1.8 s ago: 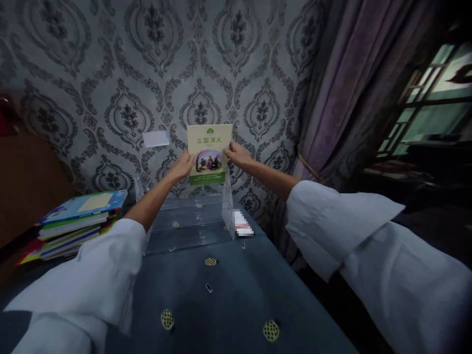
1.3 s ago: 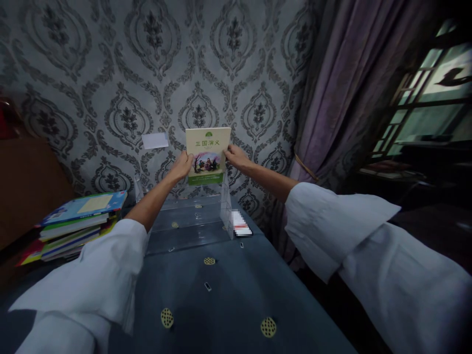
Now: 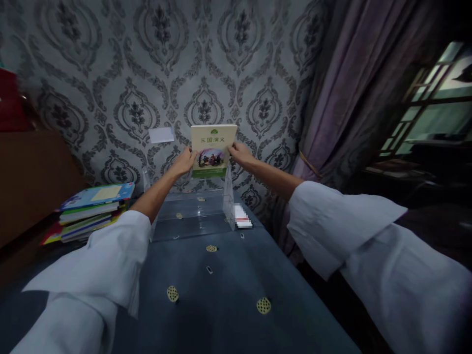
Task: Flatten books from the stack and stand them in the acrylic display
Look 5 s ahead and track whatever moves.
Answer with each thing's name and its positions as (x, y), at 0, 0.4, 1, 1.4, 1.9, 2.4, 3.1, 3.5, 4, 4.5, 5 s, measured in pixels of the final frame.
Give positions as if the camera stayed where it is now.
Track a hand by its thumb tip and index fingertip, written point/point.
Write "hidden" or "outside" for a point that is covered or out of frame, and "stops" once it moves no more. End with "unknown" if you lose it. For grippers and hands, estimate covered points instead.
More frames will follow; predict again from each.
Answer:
blue fairy tale book: (100, 195) (100, 195) (96, 196) (98, 221) (124, 313) (189, 289) (194, 287) stops
left hand: (196, 151)/(193, 152) (152, 171)/(149, 165) (123, 199)/(121, 197) (88, 252)/(107, 232) outside/(101, 327) (145, 321)/(172, 293) (166, 267)/(170, 252) (169, 265)/(172, 251) (170, 266)/(172, 252) (180, 267)/(180, 246) (200, 271)/(206, 250)

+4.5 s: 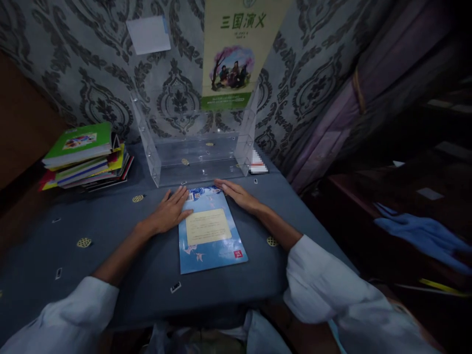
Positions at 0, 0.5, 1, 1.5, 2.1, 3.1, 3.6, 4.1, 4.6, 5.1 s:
left hand: (192, 210)/(190, 192) (213, 214)/(218, 195) (226, 227)/(235, 211) (237, 269)/(250, 250) (214, 225)/(220, 204) (195, 300)/(201, 245) (238, 331)/(246, 265) (226, 266)/(228, 227) (188, 209)/(189, 193) (190, 209)/(189, 194)
right hand: (220, 185)/(212, 180) (222, 180)/(212, 178) (221, 182)/(211, 180) (221, 184)/(211, 180) (219, 188)/(210, 182) (212, 200)/(205, 190) (212, 200)/(205, 190) (215, 199)/(206, 191) (189, 214)/(183, 202) (206, 204)/(206, 189)

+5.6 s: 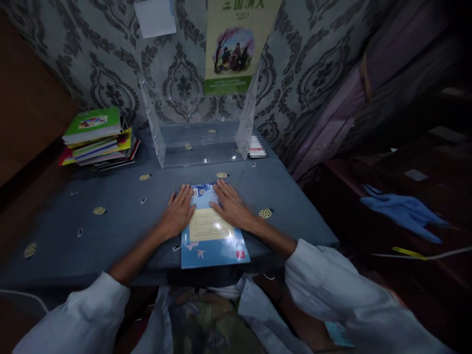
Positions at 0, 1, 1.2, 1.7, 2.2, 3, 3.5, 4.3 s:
blue fairy tale book: (212, 224) (216, 263) (208, 257) (209, 179) (207, 195) stops
left hand: (194, 205)/(193, 190) (196, 232)/(196, 211) (185, 218)/(195, 211) (187, 198)/(186, 191) (188, 202)/(185, 192) (185, 185)/(188, 173) (186, 184)/(187, 174) (194, 186)/(194, 169)
right hand: (209, 203)/(211, 186) (244, 265)/(233, 245) (244, 248)/(234, 234) (233, 185)/(235, 187) (220, 189)/(226, 190) (177, 191)/(179, 173) (209, 178)/(208, 168) (217, 164)/(210, 163)

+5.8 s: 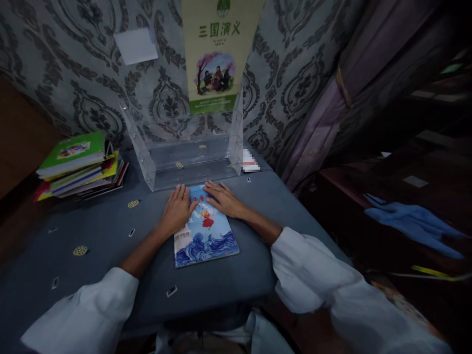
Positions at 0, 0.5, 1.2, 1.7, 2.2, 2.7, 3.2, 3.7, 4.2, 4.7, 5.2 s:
left hand: (198, 200)/(190, 188) (190, 201)/(187, 189) (189, 201)/(187, 190) (188, 199)/(190, 188) (187, 200)/(191, 191) (188, 199)/(194, 192) (194, 197)/(199, 191) (197, 196)/(207, 188) (206, 198)/(212, 188) (211, 200)/(217, 190) (213, 202)/(221, 194)
right hand: (205, 199)/(201, 189) (192, 202)/(186, 193) (190, 201)/(183, 191) (190, 200)/(187, 189) (190, 203)/(188, 191) (193, 205)/(194, 191) (201, 204)/(202, 190) (205, 204)/(205, 189) (210, 208)/(209, 192) (214, 208)/(210, 200) (218, 211)/(212, 206)

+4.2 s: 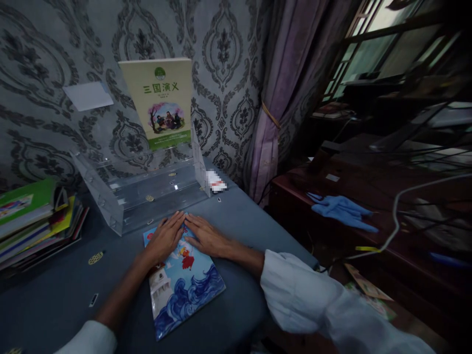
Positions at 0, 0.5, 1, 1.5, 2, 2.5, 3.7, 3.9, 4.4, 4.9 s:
left hand: (181, 229)/(186, 216) (186, 229)/(191, 217) (188, 232)/(195, 221) (190, 233)/(197, 226) (193, 241)/(199, 229) (194, 244)/(201, 234) (204, 266)/(210, 254) (207, 270)/(212, 256) (211, 285)/(218, 266) (223, 317)/(222, 280)
right hand: (185, 239)/(183, 221) (190, 239)/(185, 231) (194, 241)/(188, 237) (195, 241)/(191, 242) (196, 249)/(191, 251) (203, 258)/(193, 256) (217, 285)/(204, 283) (218, 288)/(204, 285) (225, 307)/(208, 296) (231, 311)/(212, 297)

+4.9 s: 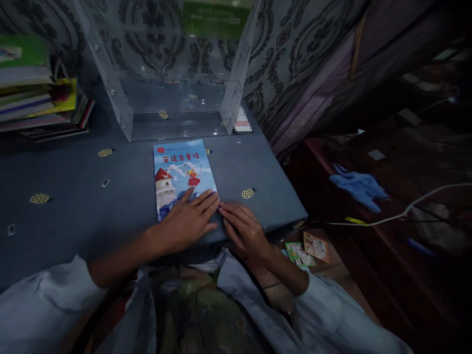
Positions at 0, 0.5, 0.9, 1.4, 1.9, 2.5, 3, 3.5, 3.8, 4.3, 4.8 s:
left hand: (217, 224)/(223, 202) (222, 236)/(219, 206) (220, 245)/(212, 211) (207, 249)/(197, 214) (187, 249)/(177, 218) (185, 248)/(177, 220) (181, 243)/(176, 218) (173, 229)/(173, 205) (171, 218)/(171, 196) (167, 194)/(169, 176) (167, 169)/(165, 153)
right hand: (225, 222)/(214, 208) (226, 221)/(214, 209) (224, 220)/(212, 207) (223, 220)/(210, 206) (213, 222)/(198, 210) (170, 237)/(154, 213) (167, 222)/(152, 205) (164, 208)/(149, 194) (160, 196)/(147, 185) (152, 173)/(146, 167) (171, 156)/(164, 147)

